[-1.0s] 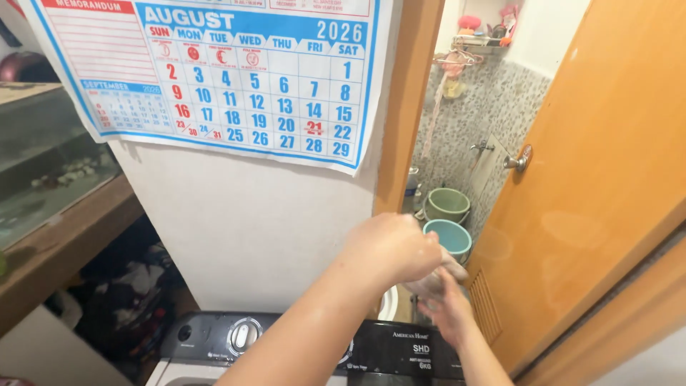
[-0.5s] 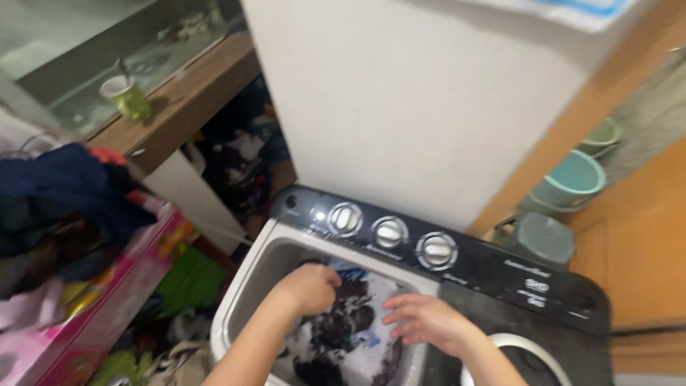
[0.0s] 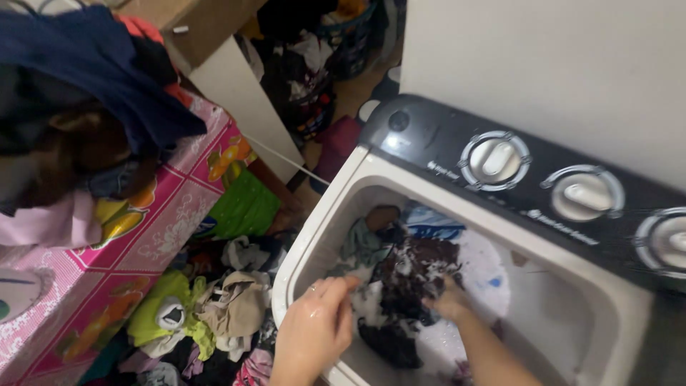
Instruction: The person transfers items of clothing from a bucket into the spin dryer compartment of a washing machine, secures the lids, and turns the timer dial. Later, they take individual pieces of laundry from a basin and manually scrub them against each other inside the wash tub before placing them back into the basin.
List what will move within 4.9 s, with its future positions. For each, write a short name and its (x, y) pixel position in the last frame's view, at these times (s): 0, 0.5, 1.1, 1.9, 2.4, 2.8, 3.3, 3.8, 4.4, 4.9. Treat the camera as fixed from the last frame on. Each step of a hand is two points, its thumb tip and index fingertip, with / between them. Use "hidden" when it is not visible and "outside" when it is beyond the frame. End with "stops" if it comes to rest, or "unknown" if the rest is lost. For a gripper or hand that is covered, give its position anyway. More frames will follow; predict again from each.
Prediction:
dark brown wet garment: (423, 268) (415, 273) (528, 328) (467, 344) (500, 367) (514, 380) outside outside hidden hidden
black wet garment: (388, 339) (388, 339) (388, 339) (388, 339) (388, 339) (388, 339) (388, 339) (388, 339) (388, 339) (398, 305)
left hand: (345, 301)/(352, 285) (405, 331)/(381, 246) (508, 340)/(496, 289) (457, 313)/(447, 272) (436, 313)/(463, 283) (495, 269)/(524, 300) (474, 283)/(478, 304) outside/(657, 267) (504, 280)/(502, 272) (344, 287)/(354, 273)
right hand: (428, 299)/(445, 273) (435, 260)/(430, 266) (561, 285)/(515, 286) (506, 294)/(462, 303) (534, 292)/(488, 277) (501, 354)/(509, 323) outside outside (576, 322)/(534, 314) (406, 320)/(419, 319)

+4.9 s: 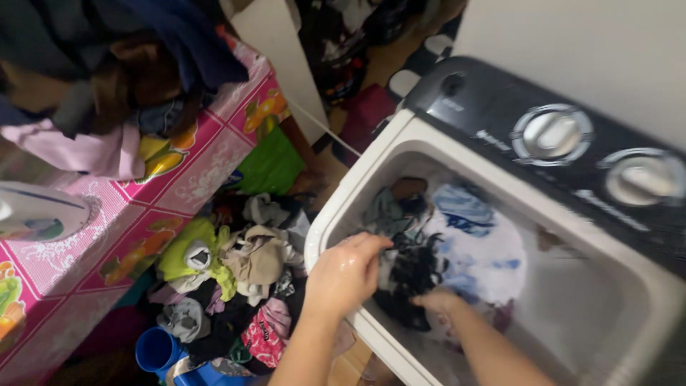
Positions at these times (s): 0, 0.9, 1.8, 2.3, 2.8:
black wet garment: (407, 284) (497, 287) (488, 326) (482, 348) outside
left hand: (373, 255)/(384, 244) (475, 297)/(475, 248) (487, 263)/(498, 273) (491, 281)/(485, 304) (650, 355)/(555, 289)
right hand: (413, 299)/(425, 300) (536, 233)/(507, 239) (483, 295)/(498, 305) (474, 340)/(489, 329) outside

